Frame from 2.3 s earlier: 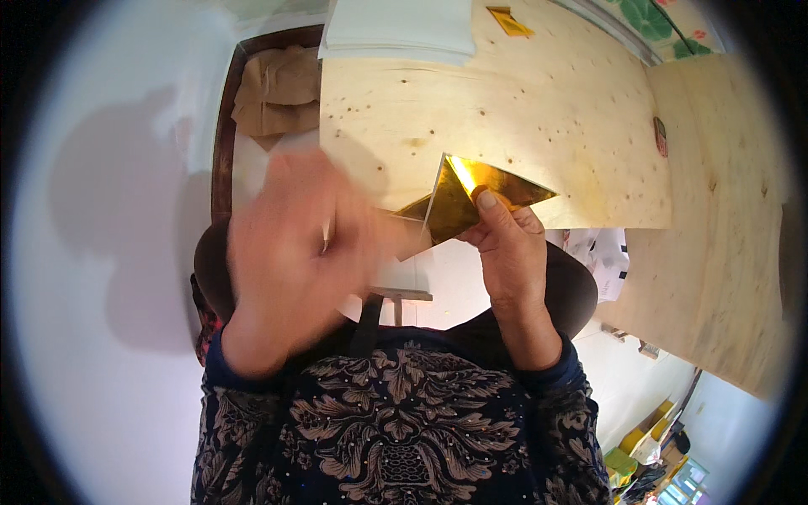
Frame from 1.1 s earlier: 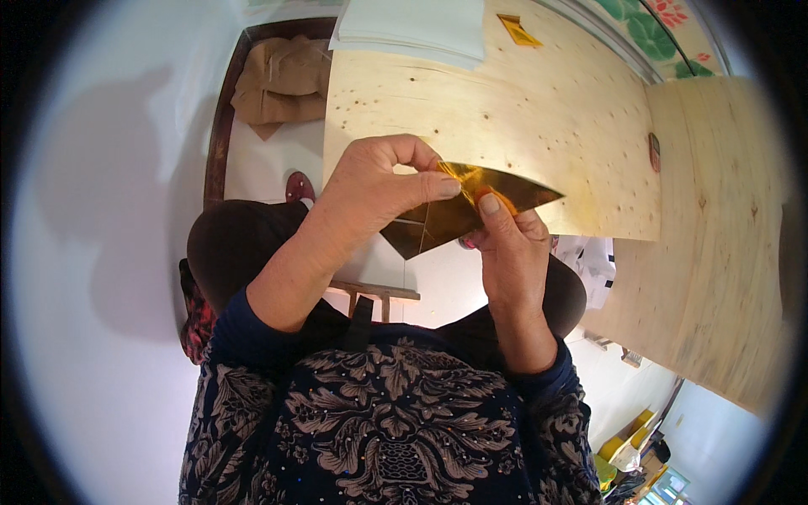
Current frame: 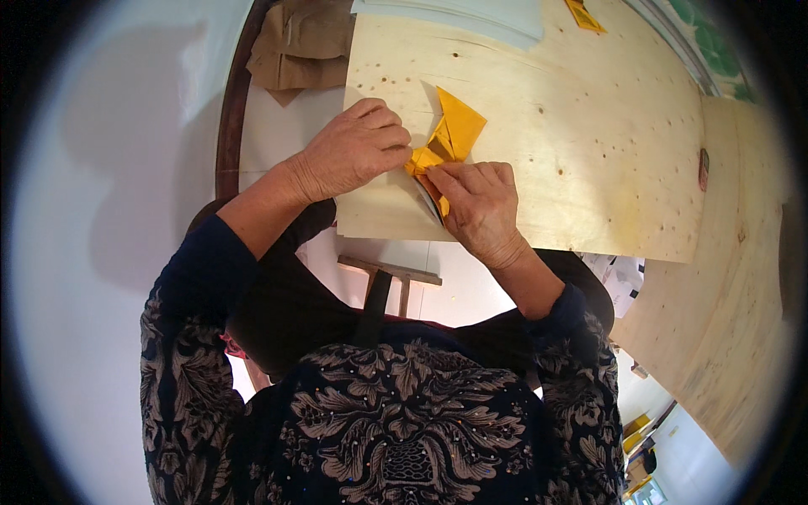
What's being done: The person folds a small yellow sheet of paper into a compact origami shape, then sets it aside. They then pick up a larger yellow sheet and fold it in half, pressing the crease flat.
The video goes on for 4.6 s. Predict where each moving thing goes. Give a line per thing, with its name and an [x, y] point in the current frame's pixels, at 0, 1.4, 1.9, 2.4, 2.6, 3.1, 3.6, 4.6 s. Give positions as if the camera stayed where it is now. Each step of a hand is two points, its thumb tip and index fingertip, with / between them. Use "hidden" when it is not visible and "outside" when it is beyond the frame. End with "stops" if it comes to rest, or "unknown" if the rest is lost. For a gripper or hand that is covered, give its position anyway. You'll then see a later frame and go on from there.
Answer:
folded gold foil paper: [444, 146] [449, 138] [451, 138] [520, 205] [543, 281] [514, 429] [512, 450] [509, 388]
left hand: [389, 161]/[404, 154] [406, 218]/[423, 186] [412, 214]/[423, 179] [474, 210]/[469, 168] [512, 286]/[498, 252] [513, 418]/[499, 395] [511, 446]/[495, 426] [538, 373]/[520, 346]
right hand: [441, 193]/[433, 173] [441, 167]/[448, 164] [442, 164]/[451, 162] [540, 195]/[520, 185] [566, 280]/[537, 248] [548, 445]/[559, 400] [555, 461]/[549, 421] [558, 385]/[547, 342]

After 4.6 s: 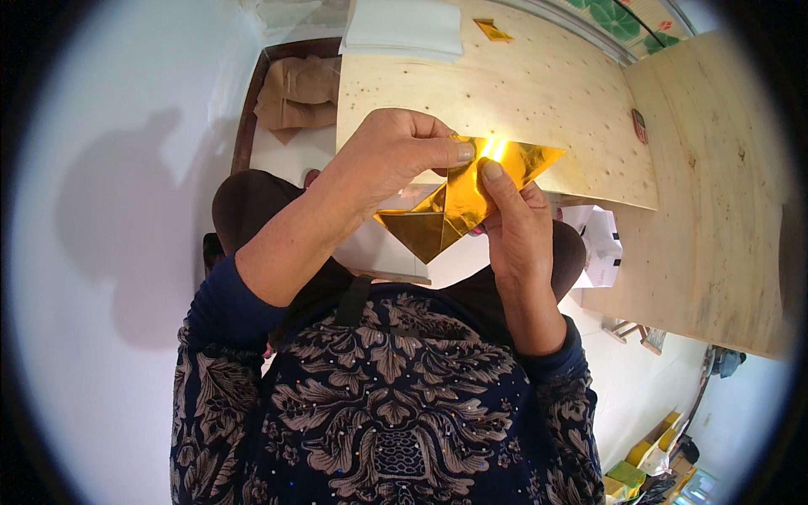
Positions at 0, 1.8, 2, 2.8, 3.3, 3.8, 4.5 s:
folded gold foil paper: [465, 197] [411, 124] [409, 126] [407, 126] [405, 126] [406, 116] [409, 114]
left hand: [465, 147]/[456, 157] [370, 136]/[380, 131] [369, 138]/[380, 132] [361, 131]/[376, 126] [362, 148]/[375, 140] [363, 144]/[375, 138] [398, 187]/[405, 152]
right hand: [492, 167]/[478, 158] [418, 153]/[405, 136] [413, 156]/[398, 139] [403, 153]/[389, 138] [402, 155]/[391, 139] [398, 138]/[406, 135] [403, 132]/[411, 127]

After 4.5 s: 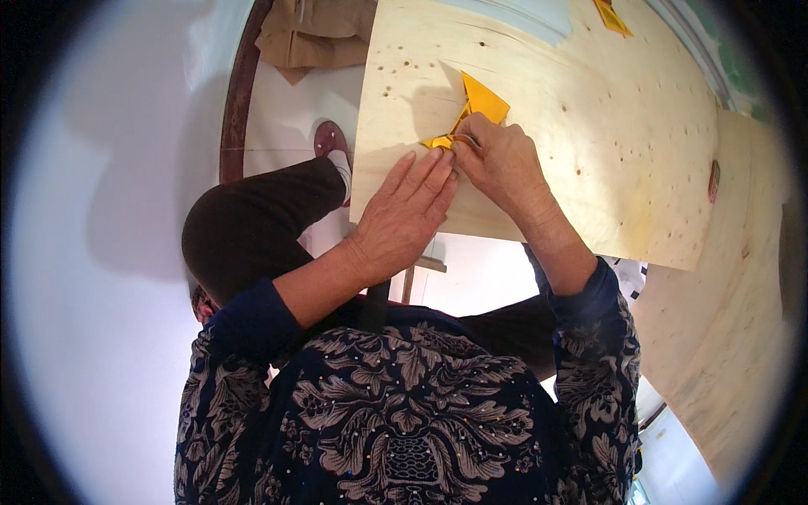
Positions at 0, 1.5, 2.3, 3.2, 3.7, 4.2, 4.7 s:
left hand: [433, 218]/[453, 175] [450, 200]/[473, 163] [454, 203]/[475, 162] [458, 201]/[473, 159] [458, 199]/[475, 156] [467, 218]/[473, 164] [432, 155]/[429, 102]
right hand: [456, 142]/[468, 133] [488, 119]/[492, 119] [483, 114]/[489, 104] [484, 112]/[491, 100] [484, 112]/[495, 92] [490, 114]/[507, 87] [495, 108]/[513, 93]

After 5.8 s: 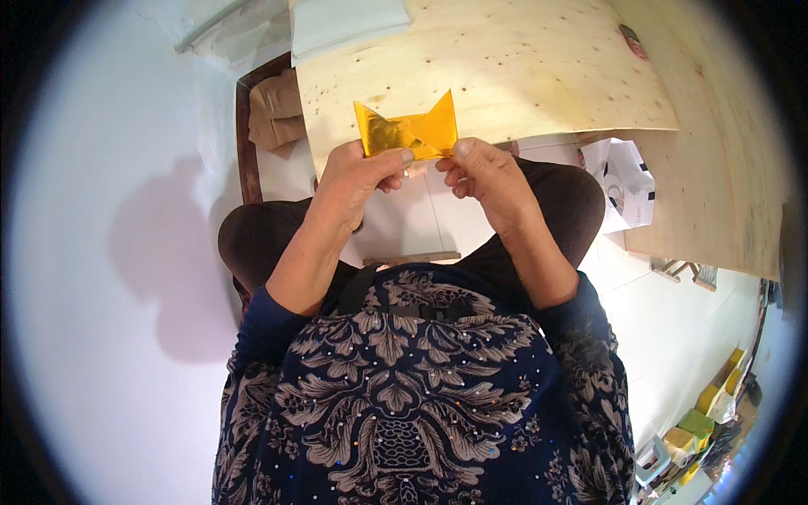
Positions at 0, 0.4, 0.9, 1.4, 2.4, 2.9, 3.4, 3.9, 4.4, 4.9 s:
folded gold foil paper: [408, 134] [422, 181] [433, 274] [434, 279] [432, 287] [430, 288] [435, 285] [444, 281] [437, 289] [440, 272]
left hand: [409, 151]/[400, 154] [405, 204]/[392, 159] [405, 298]/[402, 278] [401, 293]/[398, 286] [407, 302]/[407, 288] [403, 307]/[395, 302] [408, 299]/[400, 297] [421, 294]/[424, 288] [429, 293]/[426, 286] [427, 283]/[426, 267]
right hand: [454, 139]/[442, 152] [460, 183]/[449, 196] [456, 274]/[451, 286] [462, 276]/[455, 286] [457, 295]/[449, 289] [455, 298]/[445, 292] [448, 307]/[440, 287] [459, 285]/[439, 248] [440, 298]/[421, 255] [463, 283]/[467, 233]

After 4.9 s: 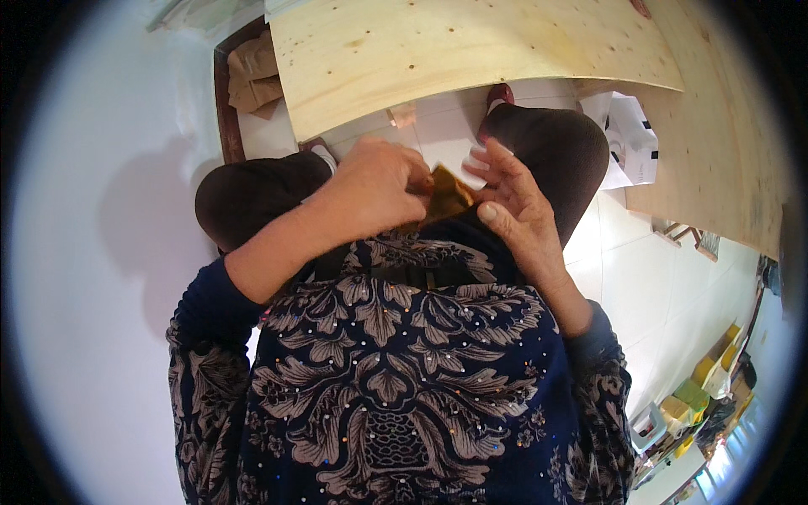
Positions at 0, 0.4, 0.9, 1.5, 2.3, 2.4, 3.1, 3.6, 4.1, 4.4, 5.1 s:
folded gold foil paper: [442, 199] [441, 193] [449, 172] [449, 153] [436, 163] [430, 162] [422, 170] [420, 143] [370, 58] stops
left hand: [428, 212]/[425, 195] [429, 205]/[427, 183] [395, 138]/[401, 118] [399, 139]/[390, 156] [388, 143]/[382, 151] [386, 141]/[379, 149] [397, 142]/[390, 147] [384, 124]/[377, 131] [349, 49]/[344, 59] [353, 49]/[341, 49] [358, 49]/[334, 38]
right hand: [473, 206]/[475, 151] [457, 208]/[445, 197] [470, 185]/[461, 178] [482, 167]/[458, 156] [475, 182]/[464, 155] [493, 172]/[491, 132] [400, 121]/[407, 119] [392, 82]/[398, 81] [345, 32]/[355, 36] [363, 39]/[371, 33] [365, 38]/[377, 25]

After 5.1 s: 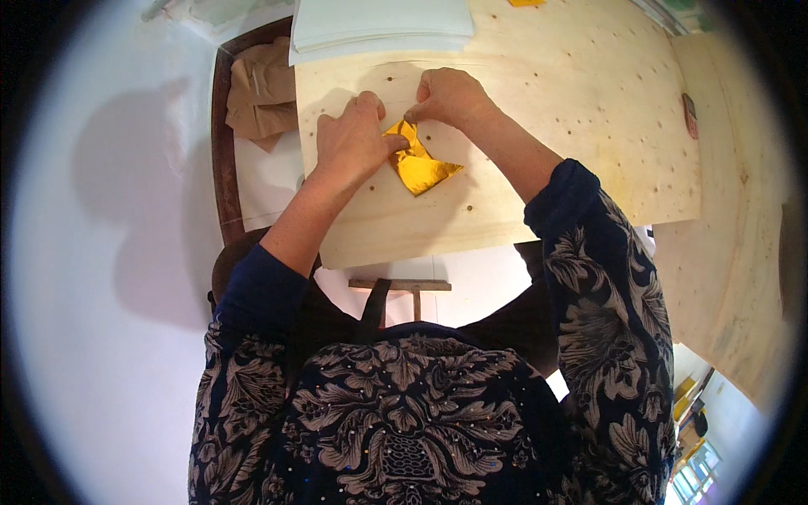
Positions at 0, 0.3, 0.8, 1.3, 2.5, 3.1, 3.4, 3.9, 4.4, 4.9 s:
left hand: [402, 144]/[376, 117] [401, 141]/[376, 116] [355, 132]/[351, 122] [373, 135]/[374, 128] [403, 158]/[396, 151] [414, 165]/[395, 153] [414, 163]/[396, 150] [414, 162]/[392, 152] [423, 163]/[399, 153] [424, 165]/[397, 153]
right hand: [411, 120]/[428, 103] [423, 92]/[435, 83] [406, 138]/[410, 134] [405, 143]/[411, 134] [418, 151]/[425, 119] [412, 140]/[419, 118] [413, 213]/[399, 194] [462, 199]/[463, 193] [417, 226]/[422, 188] [411, 235]/[428, 187]

